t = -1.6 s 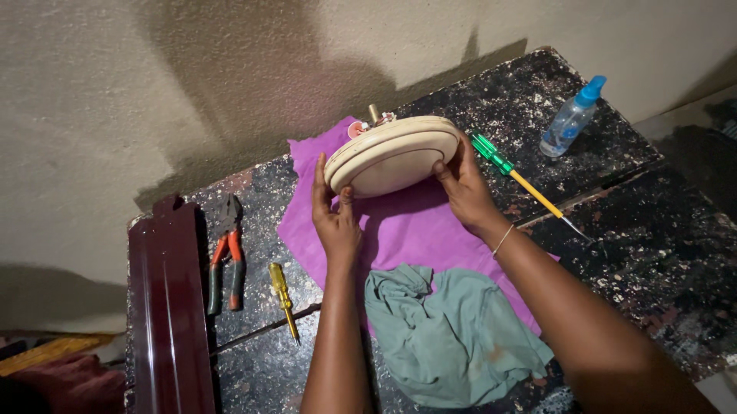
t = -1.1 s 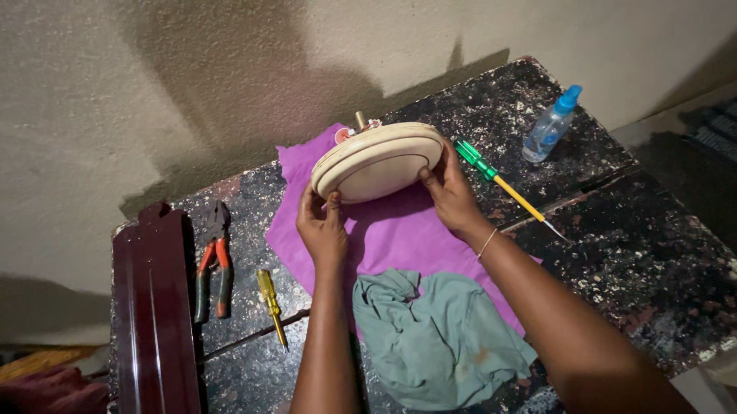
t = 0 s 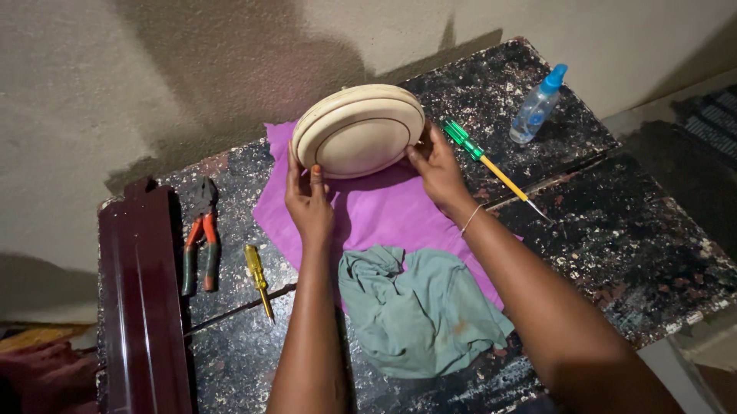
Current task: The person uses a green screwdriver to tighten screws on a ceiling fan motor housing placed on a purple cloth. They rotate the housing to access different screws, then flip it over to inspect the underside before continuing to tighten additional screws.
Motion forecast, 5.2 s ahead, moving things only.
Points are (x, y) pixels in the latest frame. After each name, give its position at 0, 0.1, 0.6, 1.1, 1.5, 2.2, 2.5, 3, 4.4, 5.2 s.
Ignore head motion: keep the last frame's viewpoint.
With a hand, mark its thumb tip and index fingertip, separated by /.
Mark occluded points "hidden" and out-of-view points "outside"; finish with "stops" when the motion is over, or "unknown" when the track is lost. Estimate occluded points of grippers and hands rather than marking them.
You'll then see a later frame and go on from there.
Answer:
cream ceiling fan motor housing: (358, 131) (357, 132) (358, 133) (358, 132) (359, 134) (353, 135) (352, 138) (356, 149) (351, 182) (357, 178)
left hand: (317, 165)/(290, 143) (317, 164)/(292, 144) (315, 164)/(288, 150) (315, 165)/(295, 150) (315, 166)/(291, 149) (345, 174)/(286, 151) (358, 183)/(287, 149) (348, 188)/(288, 153) (292, 183)/(299, 151) (320, 191)/(309, 145)
right hand: (406, 149)/(411, 117) (406, 147)/(412, 118) (401, 153)/(426, 109) (406, 147)/(415, 114) (409, 145)/(412, 115) (377, 175)/(405, 116) (374, 179)/(406, 121) (375, 177)/(412, 126) (386, 175)/(367, 162) (402, 161)/(386, 137)

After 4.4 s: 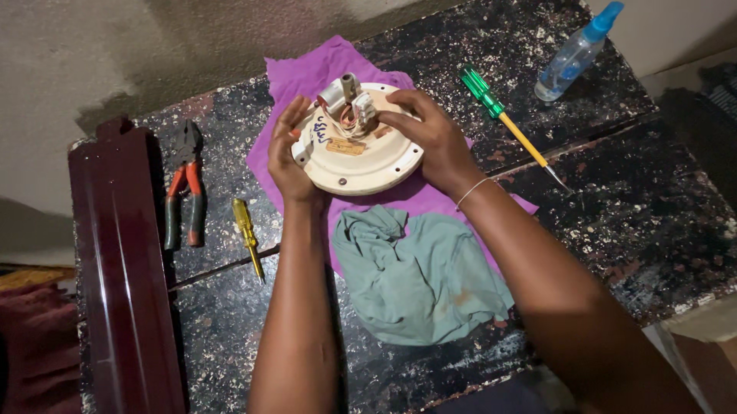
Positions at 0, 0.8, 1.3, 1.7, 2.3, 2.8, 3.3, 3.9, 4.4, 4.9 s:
green-handled screwdriver with yellow shaft: (510, 124) (510, 124) (510, 124) (508, 133) (496, 129) (470, 122) (502, 87) (432, 151) (412, 178) (412, 188)
left hand: (292, 135)/(300, 99) (324, 147)/(313, 91) (321, 149)/(320, 120) (321, 142)/(312, 107) (335, 140)/(324, 96) (349, 139)/(338, 111) (352, 130)/(335, 114) stops
right hand: (400, 133)/(380, 116) (418, 117)/(403, 88) (467, 104)/(465, 67) (473, 110)/(490, 95) (453, 108)/(469, 94) (433, 113)/(449, 99) (505, 61)/(484, 68) (424, 138)/(428, 140) (386, 149)/(408, 154) (391, 152)/(385, 135)

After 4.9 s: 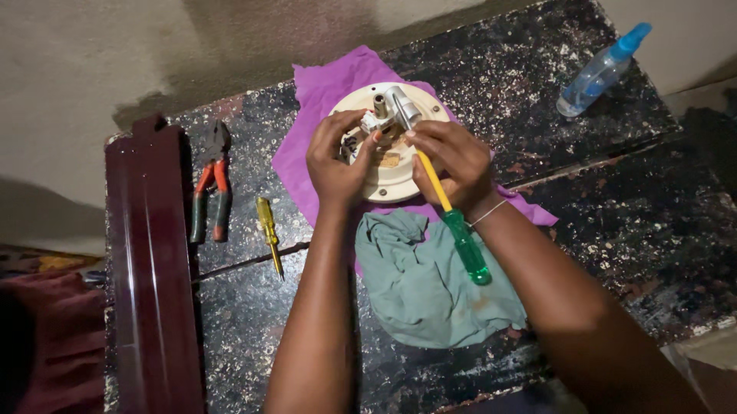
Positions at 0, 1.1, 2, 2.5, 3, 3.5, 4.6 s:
green-handled screwdriver with yellow shaft: (440, 192) (452, 207) (446, 210) (443, 208) (446, 207) (463, 193) (465, 189)
right hand: (417, 157)/(413, 140) (414, 165)/(414, 158) (410, 169)/(408, 160) (408, 167)/(407, 160) (408, 165)/(406, 154) (408, 152)/(414, 145) (404, 154)/(412, 145)

